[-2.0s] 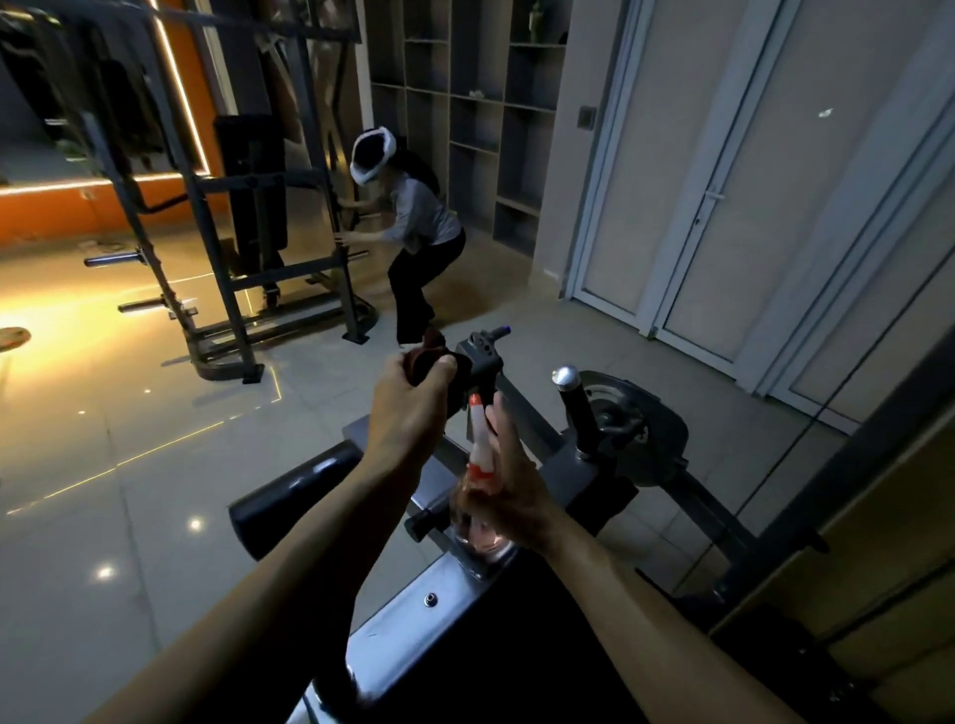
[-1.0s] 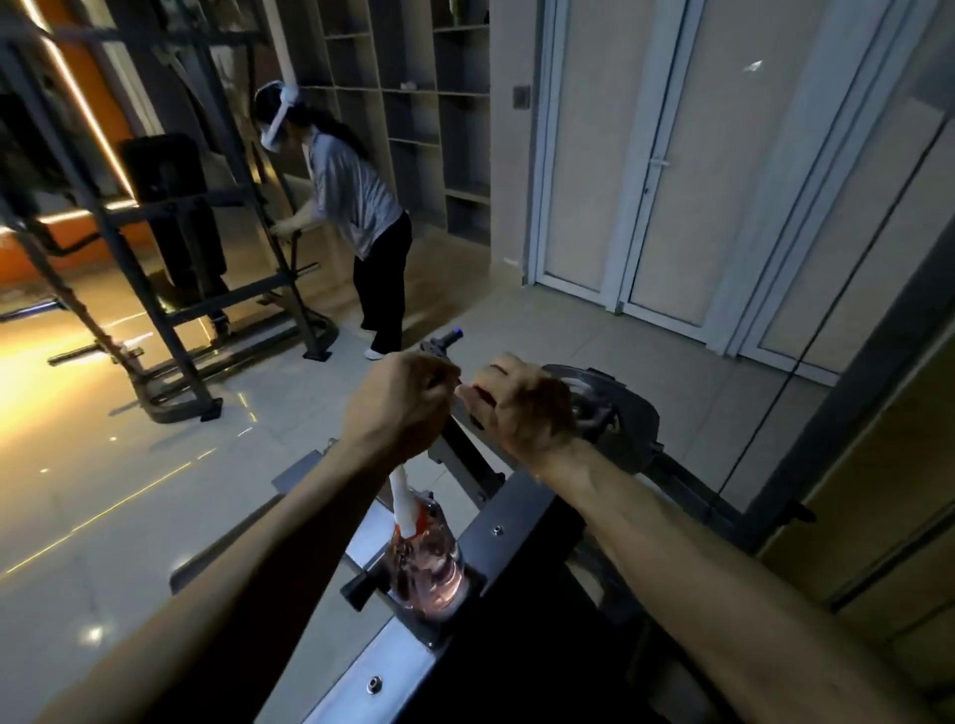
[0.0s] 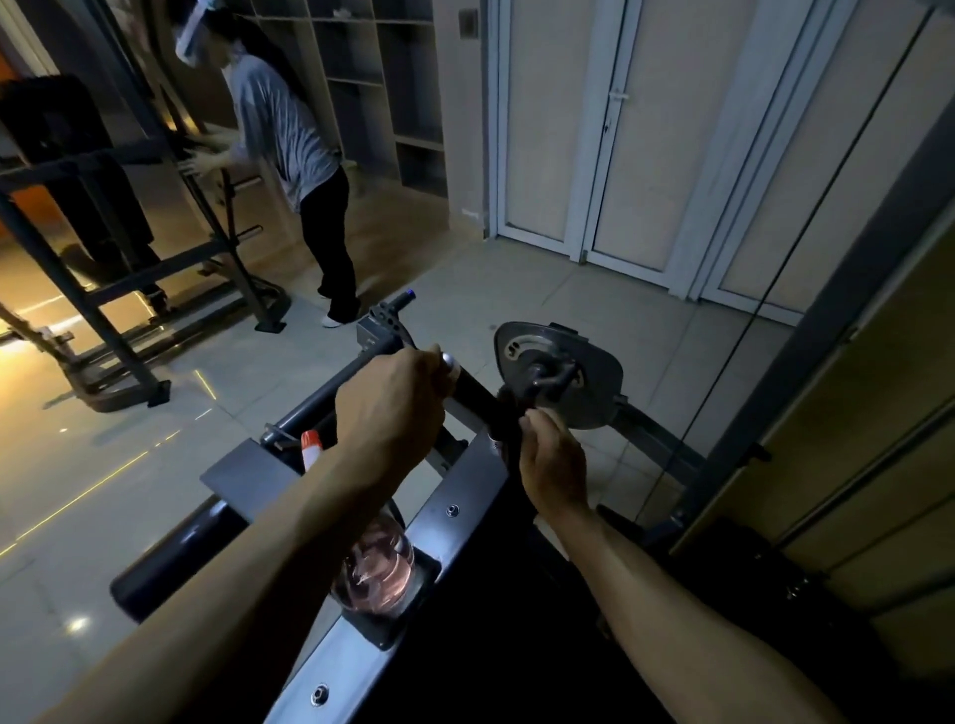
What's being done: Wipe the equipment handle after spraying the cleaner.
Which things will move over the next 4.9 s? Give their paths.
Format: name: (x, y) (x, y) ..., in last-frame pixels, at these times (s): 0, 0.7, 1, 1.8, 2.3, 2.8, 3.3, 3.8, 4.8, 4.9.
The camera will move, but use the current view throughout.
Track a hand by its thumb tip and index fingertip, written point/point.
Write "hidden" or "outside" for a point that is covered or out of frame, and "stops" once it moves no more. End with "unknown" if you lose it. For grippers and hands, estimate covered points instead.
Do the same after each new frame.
dark red cloth: (516, 433) (510, 424) (460, 404) (486, 449) (469, 433) (554, 420) (512, 409) (402, 285) (451, 391) (439, 373)
left hand: (445, 361)/(438, 382) (437, 362)/(438, 374) (437, 371)/(439, 359) (434, 365)/(428, 372) (434, 372)/(428, 370) (461, 411)/(466, 402) (503, 420)/(502, 439) (425, 296)/(427, 281) (446, 377)/(462, 372) (430, 372)/(449, 357)
right hand: (524, 417)/(518, 428) (506, 424)/(501, 394) (454, 380)/(461, 348) (501, 431)/(518, 419) (494, 392)/(471, 387) (557, 393)/(575, 388) (528, 391)/(519, 369) (440, 223)/(376, 234) (484, 432)/(476, 398) (486, 435)/(479, 402)

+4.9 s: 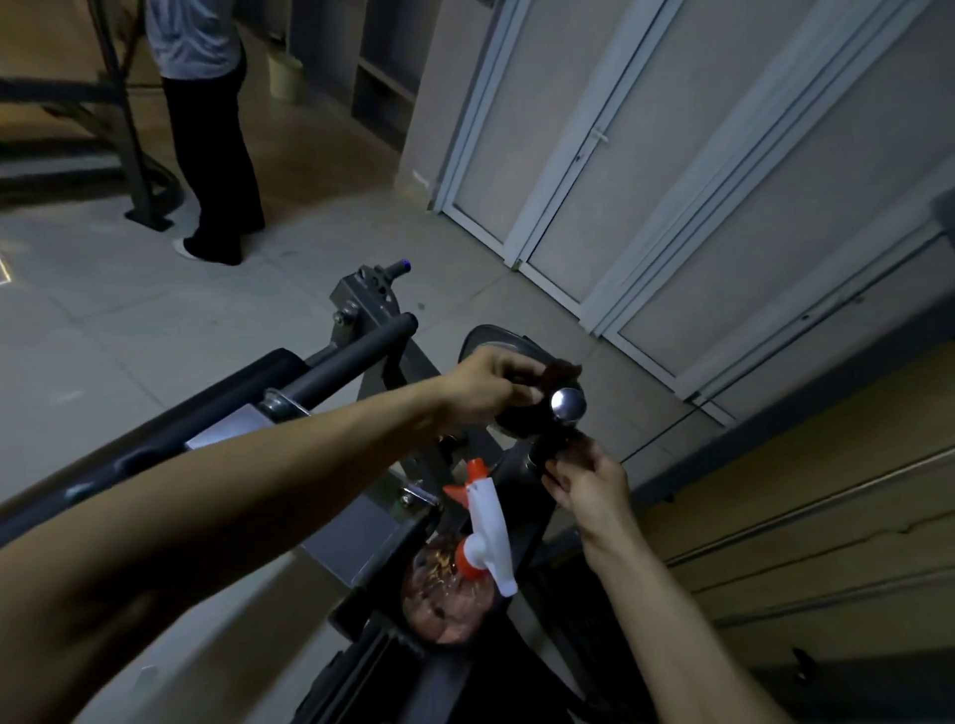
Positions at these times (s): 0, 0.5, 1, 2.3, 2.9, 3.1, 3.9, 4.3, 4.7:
dark red cloth: (537, 400) (517, 445) (520, 457) (691, 391) (548, 371) (612, 389) (547, 408) (558, 414) (562, 424)
left hand: (527, 396)/(552, 387) (528, 430)/(532, 436) (516, 453)/(530, 445) (518, 382)/(530, 378) (523, 394)/(528, 391) (538, 407)/(541, 396) (564, 399)/(545, 415) (577, 402)/(561, 401) (590, 409)/(581, 400)
right hand: (557, 468)/(555, 434) (558, 466)/(558, 431) (545, 449)/(518, 439) (688, 394)/(697, 380) (554, 365)/(552, 366) (644, 392)/(625, 394) (526, 391)/(543, 401) (535, 400)/(543, 404) (538, 425)/(543, 411)

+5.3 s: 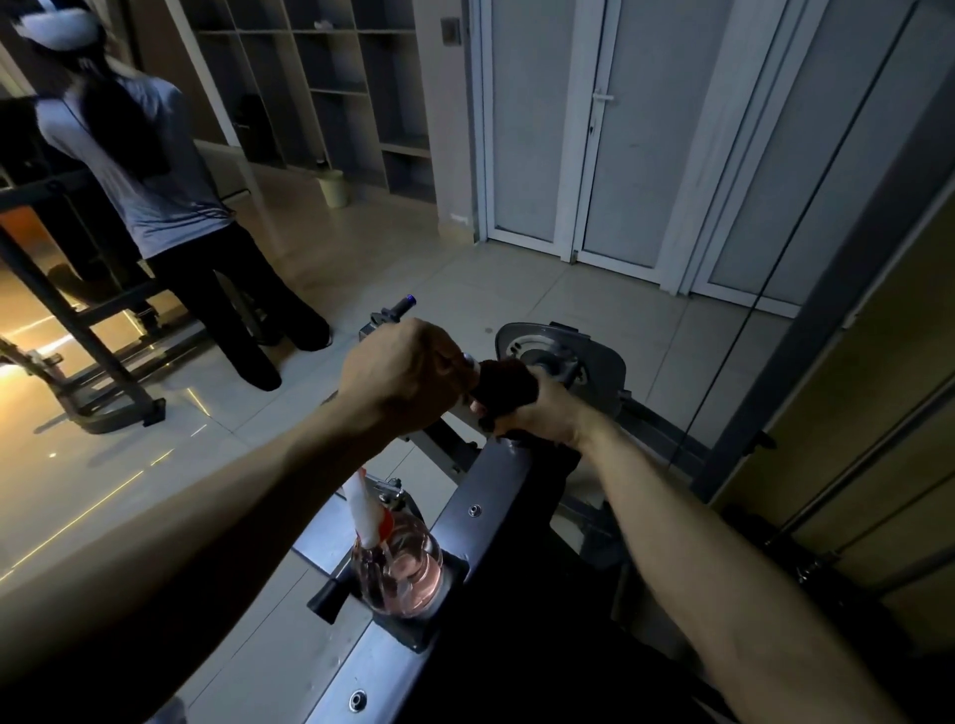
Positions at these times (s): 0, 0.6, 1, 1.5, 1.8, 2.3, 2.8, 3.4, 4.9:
pink spray bottle with white and red nozzle: (392, 551) (392, 551) (392, 551) (392, 551) (392, 551) (392, 551) (392, 551) (392, 551) (32, 498)
dark red cloth: (504, 388) (519, 401) (530, 427) (506, 402) (483, 383) (503, 430) (483, 386) (461, 340) outside
left hand: (471, 358)/(468, 359) (477, 359)/(473, 365) (477, 359)/(473, 365) (475, 369)/(472, 365) (446, 347)/(450, 373) (426, 328)/(449, 367) (378, 315)/(421, 373) (370, 355)/(382, 364) outside
right hand: (483, 424)/(484, 403) (507, 444)/(517, 405) (489, 450)/(518, 401) (491, 411)/(504, 386) (470, 367)/(464, 357) (510, 418)/(508, 415) (471, 356)/(488, 349) (437, 323)/(459, 350) outside

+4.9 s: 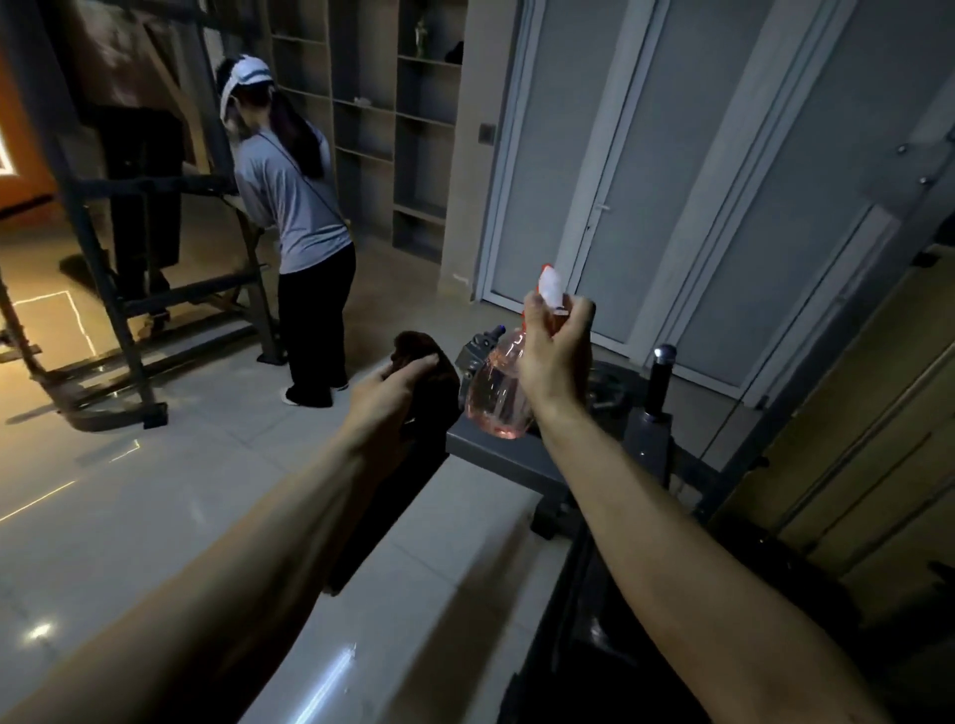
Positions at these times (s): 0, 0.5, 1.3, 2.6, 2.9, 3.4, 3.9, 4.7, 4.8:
pink spray bottle with white and red nozzle: (510, 373) (502, 481) (455, 522) (638, 452) stops
dark red cloth: (427, 388) (470, 420) (521, 423) (586, 413) (578, 421) (538, 502) (598, 502) (588, 487) (593, 495)
left hand: (441, 357)/(437, 360) (496, 399)/(496, 410) (525, 430)/(533, 427) (587, 419)/(593, 417) (583, 423)/(592, 426) (559, 435)/(593, 429) (547, 478)/(620, 444) stops
right hand: (531, 294)/(550, 306) (517, 386)/(544, 390) (509, 450)/(514, 478) (662, 408)/(690, 413) (615, 413)/(685, 438) (559, 509)/(569, 517) (605, 497)/(597, 501) (579, 480)/(598, 494) (595, 481)/(597, 497)

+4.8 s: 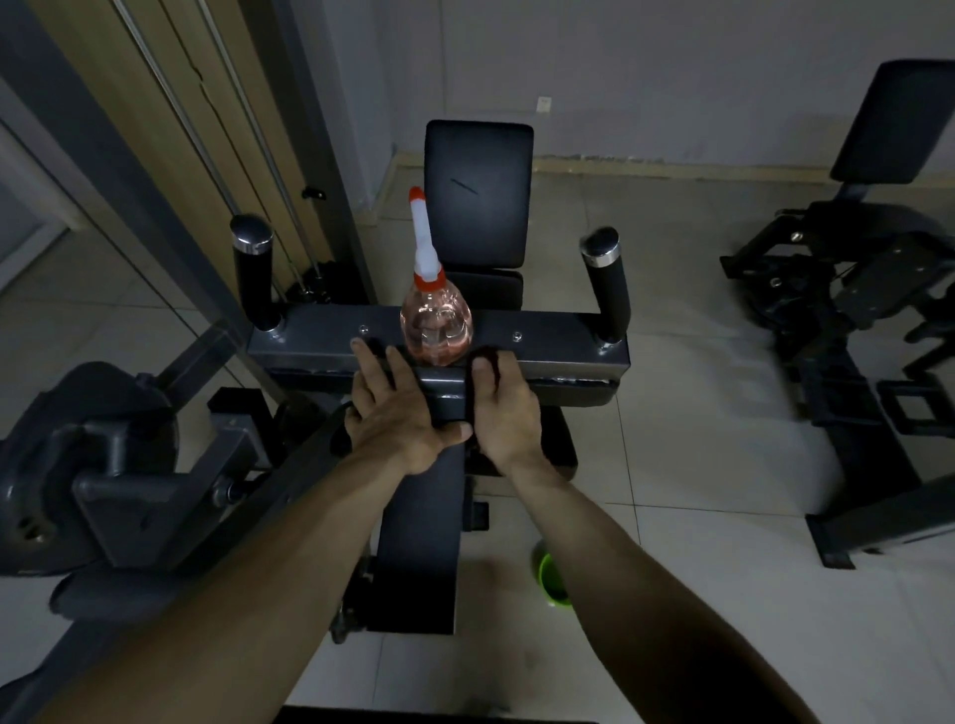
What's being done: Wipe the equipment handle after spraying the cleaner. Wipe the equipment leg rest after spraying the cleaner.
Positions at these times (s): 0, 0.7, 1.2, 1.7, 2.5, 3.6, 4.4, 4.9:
pink spray bottle with white and red nozzle: (436, 306) (436, 306) (436, 306) (436, 306) (436, 306) (432, 294) outside outside
dark red cloth: (486, 363) (482, 417) (478, 434) (485, 371) (485, 431) (384, 351) outside outside
left hand: (473, 428)/(390, 342) (473, 425)/(388, 344) (477, 422)/(391, 346) (472, 423)/(388, 346) (476, 424)/(387, 346) (385, 299)/(397, 319) outside outside
right hand: (478, 358)/(475, 364) (495, 366)/(462, 381) (490, 386)/(466, 391) (476, 384)/(483, 355) (492, 387)/(475, 395) (386, 296)/(441, 237) outside outside

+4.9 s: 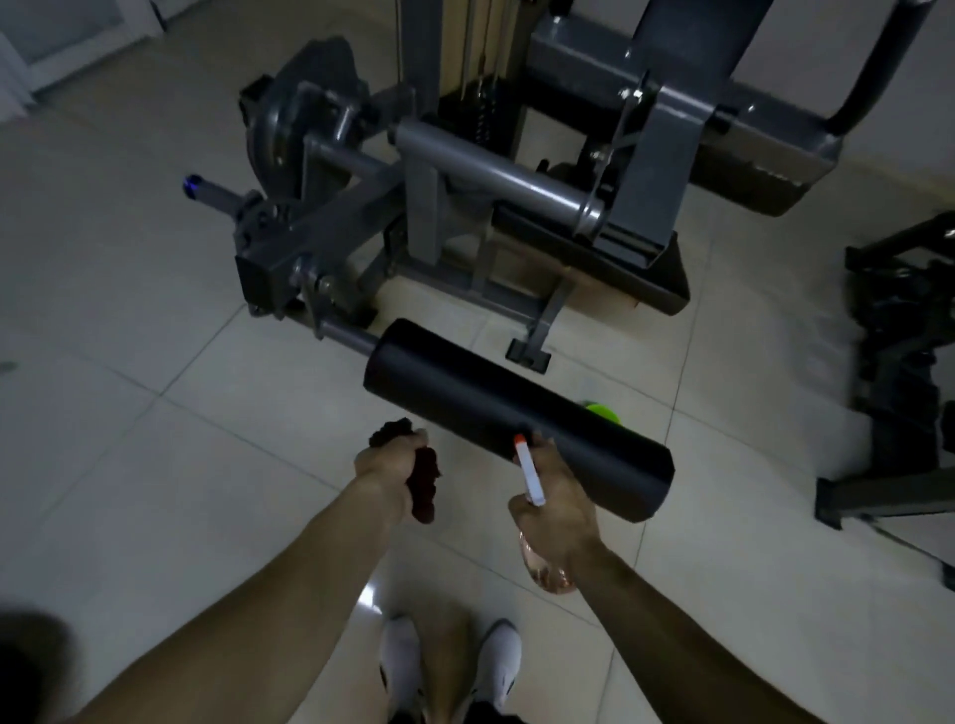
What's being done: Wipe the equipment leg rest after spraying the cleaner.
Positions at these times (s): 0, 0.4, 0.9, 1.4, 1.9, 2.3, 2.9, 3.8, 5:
pink spray bottle with white and red nozzle: (543, 537) (587, 545) (626, 542) (559, 521) (677, 566) (758, 601) (844, 500) (707, 140) hidden
dark red cloth: (416, 467) (512, 466) (524, 500) (500, 522) (594, 576) (648, 592) (704, 491) (642, 294) (456, 382)
left hand: (434, 442)/(428, 456) (522, 441)/(518, 447) (523, 471)/(525, 478) (486, 483)/(487, 489) (592, 540)/(585, 546) (649, 559)/(641, 562) (705, 445)/(673, 454) (641, 270)/(634, 269) (414, 392)/(397, 410)
right hand: (515, 499)/(525, 442) (551, 507)/(560, 442) (595, 509)/(591, 467) (504, 461)/(513, 461) (636, 500)/(635, 507) (706, 540)/(706, 548) (844, 450)/(831, 419) (719, 83)/(735, 23) (475, 399)/(453, 377)

